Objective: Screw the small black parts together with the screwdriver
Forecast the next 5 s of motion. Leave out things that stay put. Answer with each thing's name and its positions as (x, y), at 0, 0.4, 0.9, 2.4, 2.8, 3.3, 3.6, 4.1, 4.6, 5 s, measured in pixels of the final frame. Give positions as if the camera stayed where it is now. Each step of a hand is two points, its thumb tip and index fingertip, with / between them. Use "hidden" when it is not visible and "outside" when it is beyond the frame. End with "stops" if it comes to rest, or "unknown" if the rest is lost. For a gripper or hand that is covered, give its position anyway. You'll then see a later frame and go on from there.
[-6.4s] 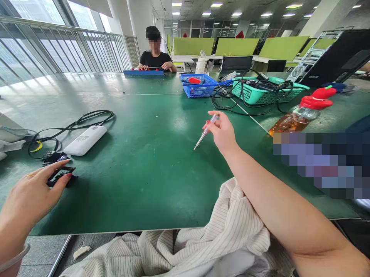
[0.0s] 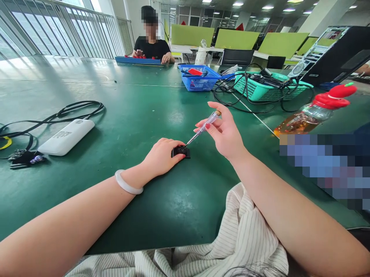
right hand: (202, 123)/(205, 106) (201, 122)/(204, 106) (202, 121)/(206, 106) (208, 119)/(214, 115) (209, 121)/(212, 113) (204, 120)/(210, 115) (199, 122)/(204, 123) (207, 122)/(207, 121) (201, 121)/(205, 125) (205, 121)/(206, 122)

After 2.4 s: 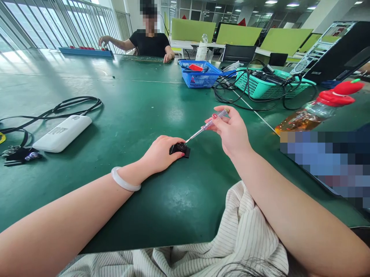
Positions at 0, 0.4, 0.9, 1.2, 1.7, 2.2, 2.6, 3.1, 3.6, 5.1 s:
right hand: (209, 116)/(215, 111) (210, 118)/(213, 110) (205, 116)/(211, 111) (200, 118)/(204, 120) (208, 119)/(208, 118) (201, 118)/(206, 121) (205, 118)/(207, 118) (211, 115)/(213, 118) (204, 118)/(211, 121) (205, 122)/(210, 128)

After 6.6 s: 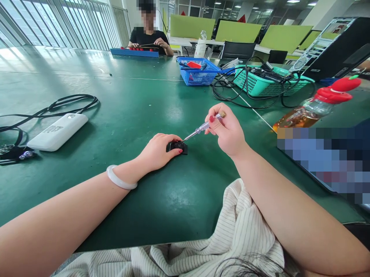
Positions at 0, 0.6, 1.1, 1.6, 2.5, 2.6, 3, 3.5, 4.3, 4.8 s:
right hand: (207, 115)/(209, 121) (206, 121)/(208, 126) (206, 114)/(204, 115) (210, 111)/(208, 109) (209, 112)/(209, 102) (208, 112)/(208, 105) (208, 112)/(207, 107) (207, 113)/(204, 104) (208, 110)/(206, 100) (207, 109)/(210, 104)

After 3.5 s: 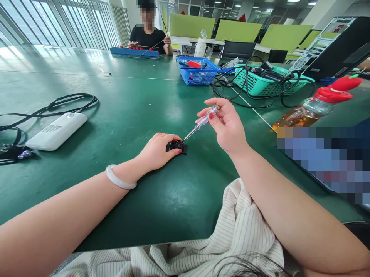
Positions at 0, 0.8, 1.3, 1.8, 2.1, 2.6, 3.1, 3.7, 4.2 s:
right hand: (207, 112)/(204, 103) (208, 109)/(207, 99) (207, 108)/(210, 103) (209, 115)/(207, 112) (211, 117)/(208, 113) (212, 116)/(209, 113) (211, 113)/(210, 113) (207, 115)/(208, 117) (209, 117)/(209, 118)

